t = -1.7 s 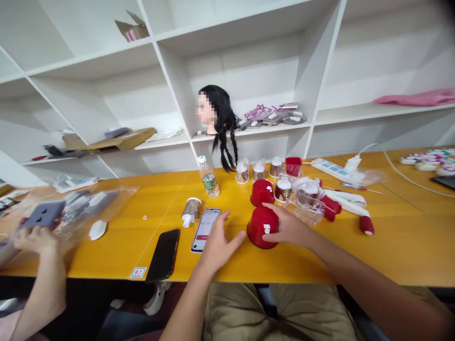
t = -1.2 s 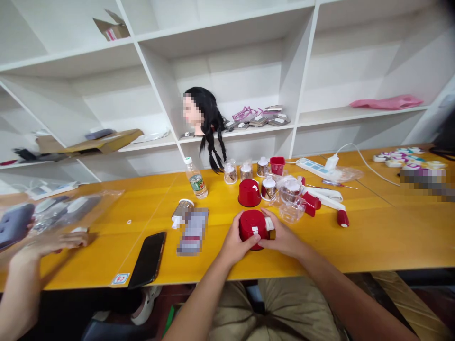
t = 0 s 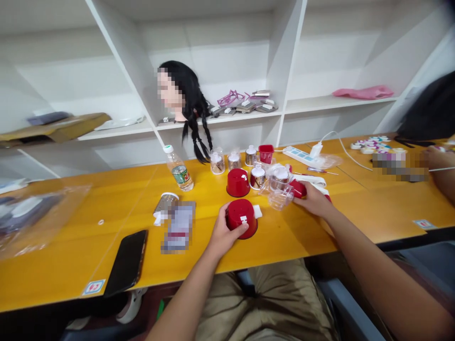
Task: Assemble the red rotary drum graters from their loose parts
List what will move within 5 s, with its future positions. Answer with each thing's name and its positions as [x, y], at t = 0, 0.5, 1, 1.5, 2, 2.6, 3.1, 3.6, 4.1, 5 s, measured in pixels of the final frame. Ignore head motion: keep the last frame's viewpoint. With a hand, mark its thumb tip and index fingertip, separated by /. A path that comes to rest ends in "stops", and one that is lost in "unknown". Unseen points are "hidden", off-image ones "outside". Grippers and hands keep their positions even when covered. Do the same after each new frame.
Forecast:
red square food pusher: [299, 189] [306, 174] [293, 192] hidden hidden [291, 193] stops
clear plastic grater housing: [279, 193] [279, 193] [279, 193] [272, 186] [243, 189] [230, 193] [231, 192] [232, 192] stops
left hand: [247, 225]/[232, 205] [241, 217]/[230, 199] [241, 214]/[229, 196] [243, 217]/[232, 197] stops
right hand: [292, 198]/[296, 183] [307, 181]/[318, 162] [292, 200]/[299, 186] [264, 189]/[275, 165] [246, 168]/[250, 154] [222, 186]/[227, 162] [221, 195]/[226, 168] [219, 194]/[227, 167] [226, 183]/[231, 163] [218, 180]/[236, 160]

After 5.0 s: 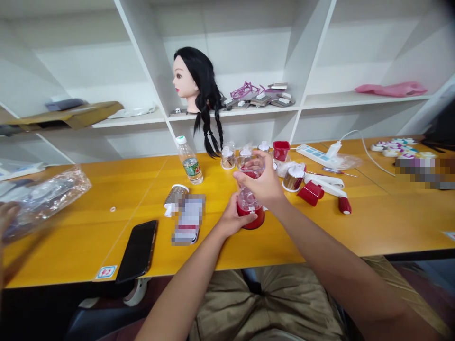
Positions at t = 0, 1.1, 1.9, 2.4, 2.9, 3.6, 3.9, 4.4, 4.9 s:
red square food pusher: [311, 193] [311, 193] [311, 193] [311, 188] [310, 193] [303, 198] stops
perforated steel grater drum: [176, 198] [176, 198] [176, 198] [176, 198] [176, 198] [176, 198] [176, 191] [207, 185] [229, 195]
left hand: [257, 215]/[247, 192] [255, 224]/[247, 192] [253, 220]/[244, 194] [262, 216]/[246, 193] [263, 218]/[248, 198] [195, 208]/[191, 200] [184, 194]/[170, 188] [209, 183]/[204, 180] [227, 198]/[224, 193]
right hand: [234, 173]/[253, 154] [280, 196]/[281, 179] [262, 207]/[258, 188] [295, 188]/[300, 176] [301, 199]/[304, 183] [298, 208]/[298, 188] [298, 209]/[300, 188] [286, 199]/[287, 177] [262, 204]/[263, 176]

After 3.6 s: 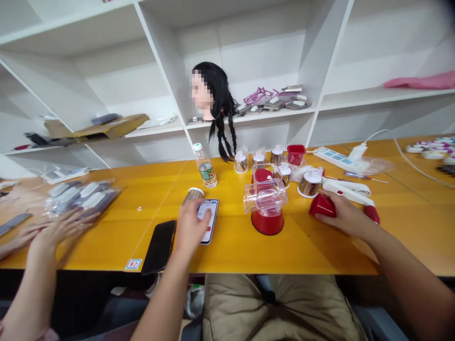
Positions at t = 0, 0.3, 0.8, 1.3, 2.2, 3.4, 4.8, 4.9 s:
clear plastic grater housing: [265, 192] [265, 192] [265, 192] [267, 194] [263, 192] [258, 187] stops
perforated steel grater drum: [193, 197] [194, 194] [222, 189] [243, 199] hidden hidden [265, 190] [266, 189]
left hand: [211, 210]/[207, 202] [201, 197]/[189, 190] [225, 187]/[219, 184] [241, 202]/[238, 197] unknown
right hand: [317, 216]/[316, 195] [316, 217]/[319, 195] [302, 205]/[303, 183] [277, 209]/[277, 181] [272, 211]/[273, 183] [268, 209]/[269, 182] [291, 186]/[293, 189] [293, 185]/[293, 188]

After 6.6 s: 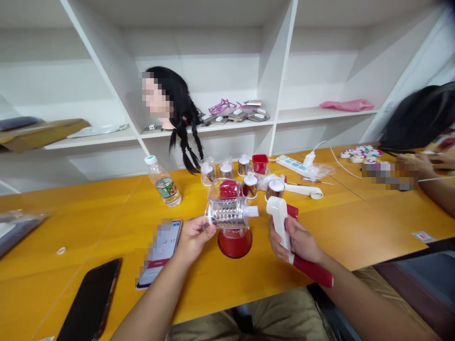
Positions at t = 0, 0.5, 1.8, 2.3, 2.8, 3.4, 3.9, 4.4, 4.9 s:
white crank handle with red grip: [284, 232] [275, 233] [269, 221] [268, 220] [276, 223] [272, 215] [273, 203] [275, 207] [275, 208]
left hand: [216, 227]/[215, 231] [217, 226]/[219, 230] [224, 227]/[225, 233] [218, 240]/[225, 213] [227, 234]/[226, 210] [231, 236]/[227, 209] [232, 233]/[231, 211] [231, 233]/[232, 216] [232, 234]/[233, 211]
right hand: [286, 218]/[278, 236] [277, 224]/[269, 234] [275, 209]/[262, 216] [271, 202]/[261, 215] [265, 207]/[264, 205] [267, 222]/[264, 212] [273, 212]/[276, 202] [275, 215]/[278, 206] [273, 216]/[279, 212]

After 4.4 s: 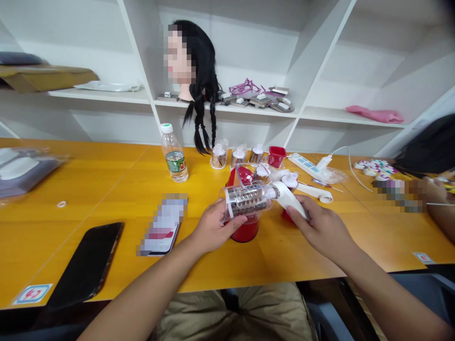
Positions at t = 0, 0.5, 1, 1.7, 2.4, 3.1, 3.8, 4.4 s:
white crank handle with red grip: [291, 202] [291, 202] [292, 203] [291, 208] [284, 209] [284, 223] [291, 224] [284, 218]
left hand: [245, 218]/[245, 202] [249, 219]/[249, 197] [247, 219]/[251, 199] [252, 221]/[256, 206] [247, 219]/[254, 207] [244, 221]/[247, 216] [243, 220]/[243, 218] [243, 220]/[239, 212]
right hand: [290, 209]/[292, 201] [289, 210]/[292, 207] [291, 211]/[294, 205] [290, 213]/[302, 211] [286, 220]/[288, 208] [291, 248]/[288, 221] [301, 236]/[283, 225] [285, 222]/[270, 215]

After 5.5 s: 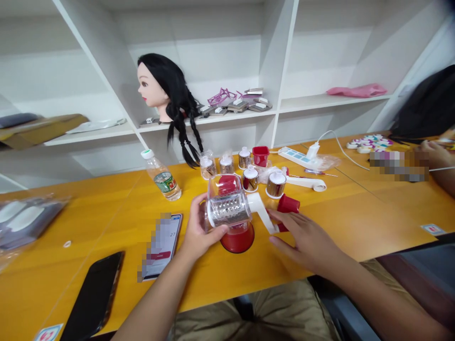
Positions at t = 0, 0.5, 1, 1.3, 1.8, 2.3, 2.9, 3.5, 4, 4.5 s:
white crank handle with red grip: [264, 214] [266, 219] [267, 223] [265, 223] [267, 225] [270, 224] [269, 224] [267, 224] [266, 221] [269, 220]
left hand: [227, 226]/[209, 196] [224, 226]/[212, 194] [216, 225]/[220, 216] [215, 224]/[224, 215] [214, 224]/[222, 215] [213, 223]/[219, 216] [214, 225]/[220, 217] [216, 227]/[221, 216] [220, 227]/[226, 217] [228, 227]/[230, 219]
right hand: [274, 236]/[269, 214] [272, 213]/[263, 216] [270, 212]/[255, 219] [270, 215]/[259, 220] [271, 214]/[253, 221] [272, 207]/[258, 226] [274, 214]/[264, 228] [271, 210]/[264, 233] [282, 191]/[266, 204] [303, 240]/[291, 222]

